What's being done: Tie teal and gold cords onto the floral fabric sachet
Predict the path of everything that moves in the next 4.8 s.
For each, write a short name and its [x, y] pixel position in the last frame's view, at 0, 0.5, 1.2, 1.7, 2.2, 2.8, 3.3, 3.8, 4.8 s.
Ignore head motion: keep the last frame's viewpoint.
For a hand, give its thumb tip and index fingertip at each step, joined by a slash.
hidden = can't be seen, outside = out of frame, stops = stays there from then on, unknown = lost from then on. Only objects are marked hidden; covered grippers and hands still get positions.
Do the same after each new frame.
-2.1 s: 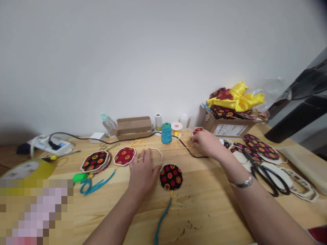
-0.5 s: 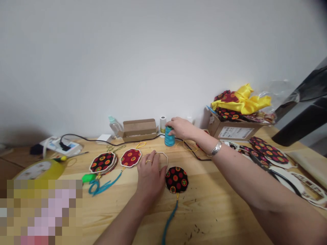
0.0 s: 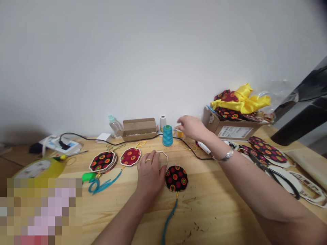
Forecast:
white spool of gold cord: [180, 131] [181, 130] [181, 130] [181, 130] [181, 130] [181, 130] [181, 130] [176, 129] [185, 120]
left hand: [163, 164]/[160, 154] [164, 165]/[161, 154] [162, 164]/[160, 151] [158, 160]/[156, 148] [160, 161]/[160, 149] [169, 169]/[170, 156] [170, 168]/[172, 157] [169, 168]/[171, 157] [167, 165]/[166, 151]
right hand: [176, 128]/[178, 125] [183, 146]/[182, 147] [162, 132]/[152, 127] [185, 137]/[186, 140] [189, 132]/[188, 136] [184, 104]/[184, 105] [180, 100]/[177, 101] [175, 123]/[178, 119] [188, 124]/[189, 117]

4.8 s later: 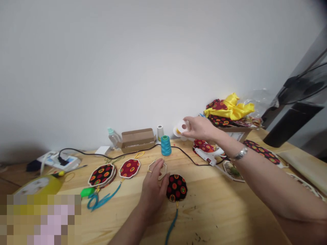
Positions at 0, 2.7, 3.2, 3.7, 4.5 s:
white spool of gold cord: [180, 130] [138, 170] [108, 168] [147, 178] [193, 157]
length of gold cord: hidden [225, 169] [224, 168] [212, 177] [213, 187]
left hand: [166, 174]/[164, 161] [129, 170]/[130, 169] [105, 168]/[106, 168] [143, 170]/[151, 169] [169, 167]/[175, 167]

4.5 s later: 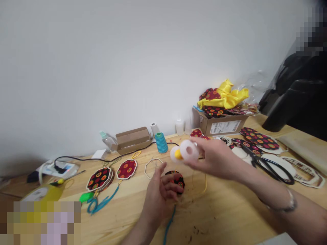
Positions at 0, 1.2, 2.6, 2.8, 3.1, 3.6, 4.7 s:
white spool of gold cord: [184, 153] [175, 135] stops
length of gold cord: [205, 182] [174, 165] [179, 179] [176, 182] [179, 180] [181, 183] [182, 160]
left hand: [161, 166]/[169, 164] [168, 174]/[170, 169] [171, 168]/[174, 171] [171, 168]/[175, 176] [175, 171]/[177, 178] [179, 175]/[182, 179] [178, 174]/[180, 179]
right hand: [186, 160]/[188, 149] [181, 167]/[174, 167] [173, 172]/[173, 173] [172, 172]/[174, 176] [173, 168]/[175, 166] [174, 165]/[180, 170] [191, 135]/[193, 141]

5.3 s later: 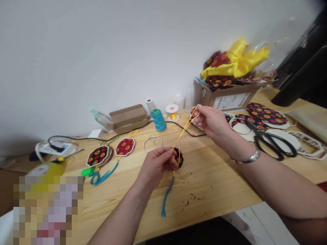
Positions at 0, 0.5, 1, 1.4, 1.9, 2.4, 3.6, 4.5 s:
length of gold cord: [183, 131] [183, 133] [185, 131] [185, 130] [186, 130] [175, 146] [171, 144] [174, 155]
left hand: [174, 150]/[176, 155] [170, 148]/[171, 153] [170, 149]/[171, 153] [170, 149]/[172, 153] [171, 148]/[174, 146] [176, 152]/[181, 147] [170, 147]/[174, 151] [173, 148]/[178, 154]
right hand: [196, 105]/[198, 111] [196, 118]/[198, 120] [197, 110]/[200, 115] [199, 103]/[206, 112] [200, 106]/[208, 114] [175, 144]/[178, 150] [176, 127]/[174, 135] [170, 145]/[170, 147]

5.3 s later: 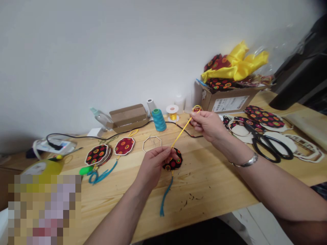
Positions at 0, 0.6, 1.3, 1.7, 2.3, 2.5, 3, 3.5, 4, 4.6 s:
length of gold cord: [182, 132] [181, 130] [172, 151] [170, 150] [171, 148] [171, 147] [170, 149] [168, 148] [168, 147] [166, 146]
left hand: [172, 149]/[176, 153] [169, 147]/[171, 150] [160, 145]/[163, 148] [165, 149]/[169, 151] [163, 146]/[166, 142] [164, 146]/[166, 143] [167, 146]/[168, 144] [167, 147]/[170, 148] [169, 148]/[174, 152] [159, 142]/[166, 139]
right hand: [189, 112]/[193, 119] [191, 110]/[194, 118] [186, 133]/[186, 134] [171, 149]/[162, 147] [174, 139]/[174, 144] [172, 138]/[175, 143] [170, 143]/[171, 147] [168, 147]/[170, 151] [167, 145]/[170, 151] [168, 143]/[169, 148]

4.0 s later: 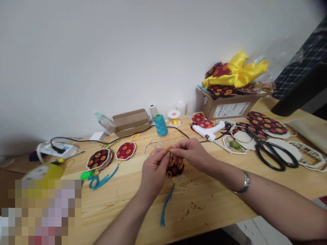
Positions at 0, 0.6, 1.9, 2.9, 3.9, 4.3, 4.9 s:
length of gold cord: [170, 152] [168, 152] [170, 155] [169, 154] [161, 140] stops
left hand: [171, 153]/[176, 158] [161, 148]/[168, 145] [171, 154]/[171, 148] [167, 152]/[167, 153] [142, 140]/[141, 142] [137, 140]/[138, 141] [139, 140]/[138, 144]
right hand: [170, 151]/[172, 157] [170, 149]/[172, 154] [170, 153]/[174, 161] [168, 157]/[171, 162] [180, 136]/[180, 143] [181, 133]/[183, 139] [182, 133]/[183, 138]

